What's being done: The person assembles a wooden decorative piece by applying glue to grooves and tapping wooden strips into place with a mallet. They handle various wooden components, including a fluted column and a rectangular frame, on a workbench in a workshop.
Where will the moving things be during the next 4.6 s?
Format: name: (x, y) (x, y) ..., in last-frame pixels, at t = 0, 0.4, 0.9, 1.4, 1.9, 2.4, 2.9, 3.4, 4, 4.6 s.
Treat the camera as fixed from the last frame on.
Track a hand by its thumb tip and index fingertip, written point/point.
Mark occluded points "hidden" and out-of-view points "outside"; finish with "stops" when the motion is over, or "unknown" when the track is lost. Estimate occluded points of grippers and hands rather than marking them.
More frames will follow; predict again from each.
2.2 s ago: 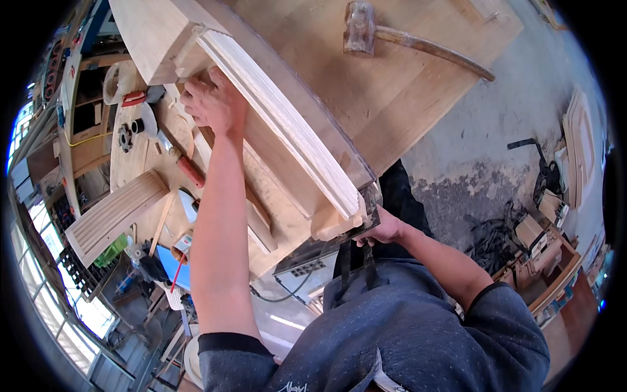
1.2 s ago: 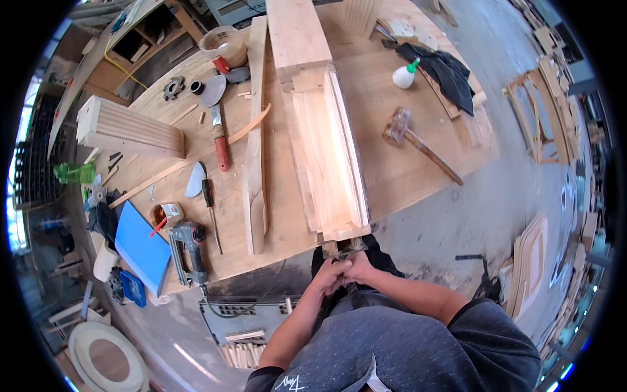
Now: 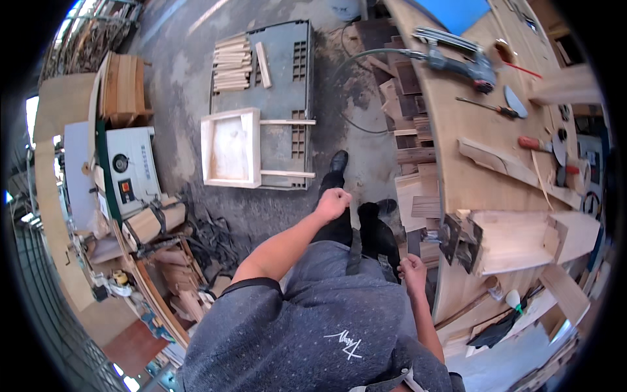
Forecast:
grooved wooden strip: (288, 174) (288, 174) (288, 177) (283, 124) (428, 121) (436, 55) (454, 31) (466, 33) (468, 39) (473, 46)
red-handled glue brush: (519, 69) (519, 69) (519, 69) (519, 69) (519, 69) (516, 70) (530, 63) (528, 65) (539, 83) (548, 75)
left hand: (348, 197)/(347, 202) (299, 196)/(296, 196) (302, 182)/(297, 180) (292, 149)/(286, 136) (396, 138)/(411, 129) (430, 51)/(432, 68) (446, 25)/(449, 41) (456, 32)/(457, 42) (462, 34)/(465, 51) (466, 42)/(469, 62)
right hand: (403, 258)/(405, 254) (373, 253)/(376, 253) (376, 237)/(377, 241) (338, 183)/(345, 182) (420, 116)/(417, 116) (506, 73)/(512, 72) (514, 59)/(512, 62) (512, 62)/(509, 67) (546, 95)/(540, 96) (552, 85)/(547, 85)

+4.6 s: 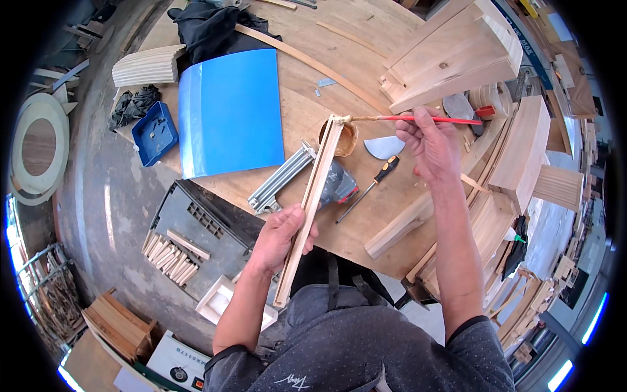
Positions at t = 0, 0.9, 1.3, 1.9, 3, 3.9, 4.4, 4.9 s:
grooved wooden strip: (309, 210) (306, 206) (298, 203) (242, 174) (229, 176) (236, 168) (275, 163) (347, 210)
red-handled glue brush: (409, 119) (424, 149) (432, 148) (400, 232) (400, 252) (410, 273) (479, 283) (535, 266)
left hand: (300, 207)/(319, 207) (304, 211)/(311, 220) (294, 204)/(302, 211) (205, 150)/(224, 139) (199, 161)/(215, 148) (208, 151)/(222, 138) (261, 139)/(271, 128) (345, 190)/(349, 175)
right hand: (421, 108)/(412, 109) (402, 142)/(393, 135) (447, 144)/(437, 133) (430, 221)/(420, 215) (389, 242)/(387, 236) (396, 264)/(395, 258) (440, 280)/(439, 276) (535, 261)/(535, 256)

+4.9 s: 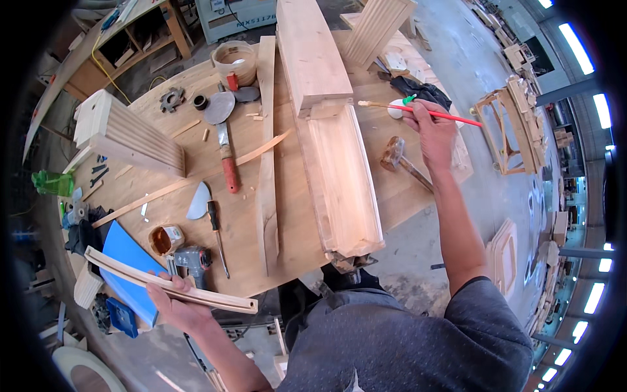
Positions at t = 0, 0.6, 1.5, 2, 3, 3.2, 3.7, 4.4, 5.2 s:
grooved wooden strip: (168, 288) (203, 285) (203, 284) (204, 289) (223, 287) (219, 298) (219, 309) (222, 310) (215, 306)
red-handled glue brush: (419, 111) (414, 99) (398, 76) (400, 90) (465, 257) (451, 269) (445, 277) (450, 246) (444, 240)
left hand: (148, 285)/(152, 271) (181, 284)/(181, 267) (183, 282)/(183, 267) (184, 288)/(185, 271) (192, 278)/(203, 261) (191, 290)/(200, 273) (191, 304)/(198, 286) (194, 306)/(199, 284) (188, 300)/(193, 279)
right hand: (416, 104)/(413, 101) (394, 98)/(391, 97) (376, 81)/(375, 79) (381, 92)/(378, 89) (447, 242)/(448, 239) (427, 252)/(429, 250) (416, 253)/(418, 252) (419, 211)/(421, 217) (430, 205)/(428, 217)

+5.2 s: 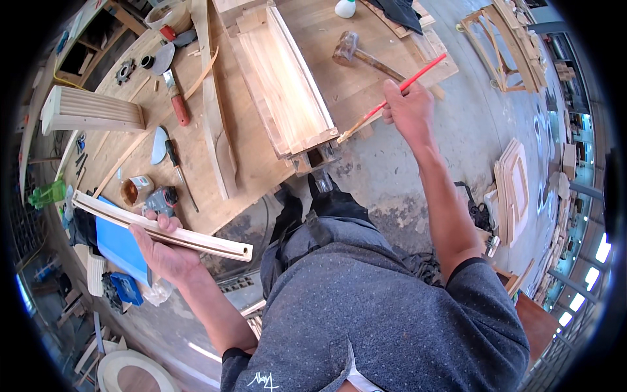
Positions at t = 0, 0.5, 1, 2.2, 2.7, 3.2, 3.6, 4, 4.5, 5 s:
grooved wooden strip: (160, 231) (157, 225) (158, 225) (157, 236) (157, 239) (153, 271) (157, 295) (140, 257) (278, 95) (275, 71)
red-handled glue brush: (392, 98) (388, 114) (395, 101) (333, 105) (377, 129) (164, 146) (121, 190) stops
left hand: (129, 227)/(138, 208) (127, 221)/(138, 202) (128, 221)/(138, 201) (131, 235)/(139, 218) (131, 240)/(138, 223) (139, 276)/(140, 260) (153, 302)/(152, 284) (157, 259)/(152, 249) (254, 111)/(258, 82) (260, 40)/(260, 41)
right hand: (386, 81)/(390, 97) (392, 96)/(389, 107) (393, 90)/(387, 94) (331, 119)/(324, 112) (365, 131)/(355, 127) (180, 132)/(175, 130) (128, 184)/(131, 178) (160, 144)/(162, 130) (282, 79)/(266, 102) (315, 86)/(301, 78)

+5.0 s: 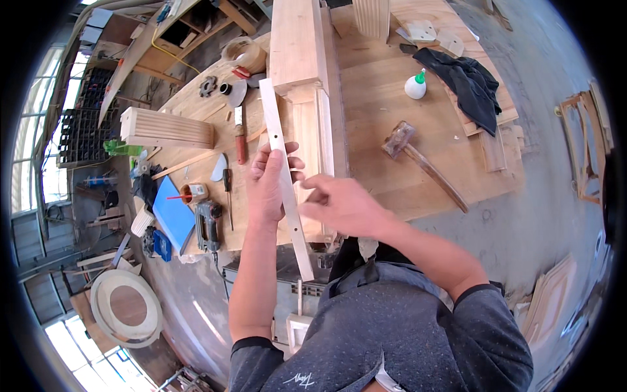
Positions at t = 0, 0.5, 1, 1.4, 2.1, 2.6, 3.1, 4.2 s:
grooved wooden strip: (285, 180) (310, 164) (316, 161) (319, 162) (325, 149) (326, 149) (328, 147) (328, 159)
wooden-handled mallet: (414, 156) (413, 153) (411, 155) (405, 136) (334, 69) (331, 69) (335, 70) (358, 114)
left hand: (277, 149)/(284, 143) (314, 140)/(309, 138) (323, 138)/(312, 136) (324, 137)/(314, 134) (327, 137)/(319, 131) (328, 136)/(321, 133) (328, 135)/(323, 133) (325, 111)/(318, 110)
right hand: (310, 206)/(313, 185) (426, 177)/(431, 160) (424, 175)/(428, 163) (414, 155)/(415, 144) (363, 95)/(353, 65) (362, 92)/(351, 63) (364, 92)/(352, 63) (355, 126)/(358, 126)

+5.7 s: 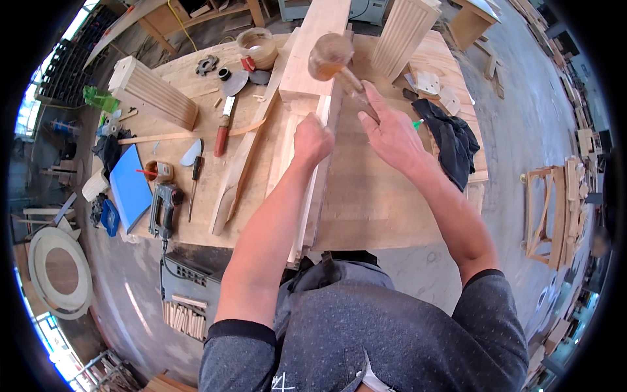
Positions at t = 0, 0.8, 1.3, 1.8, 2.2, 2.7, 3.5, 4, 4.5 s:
grooved wooden strip: (313, 176) (316, 178) (318, 176) (314, 180) (319, 176) (310, 183) (305, 189) (305, 208) (302, 216)
wooden-handled mallet: (353, 82) (346, 100) (350, 96) (356, 79) (355, 104) (359, 126) (340, 160) (333, 198) (324, 226)
left hand: (323, 130)/(318, 125) (326, 131)/(321, 126) (328, 131)/(323, 126) (326, 134)/(318, 127) (330, 129)/(317, 123) (319, 188)/(306, 185) (317, 204)/(298, 203) (307, 251)/(291, 236) (303, 246)/(292, 240)
right hand: (365, 118)/(367, 86) (363, 120)/(365, 90) (366, 119)/(364, 90) (368, 118)/(368, 87) (369, 125)/(368, 94) (363, 161)/(364, 129) (355, 185)/(352, 153) (350, 222)/(340, 189) (348, 243)/(329, 215)

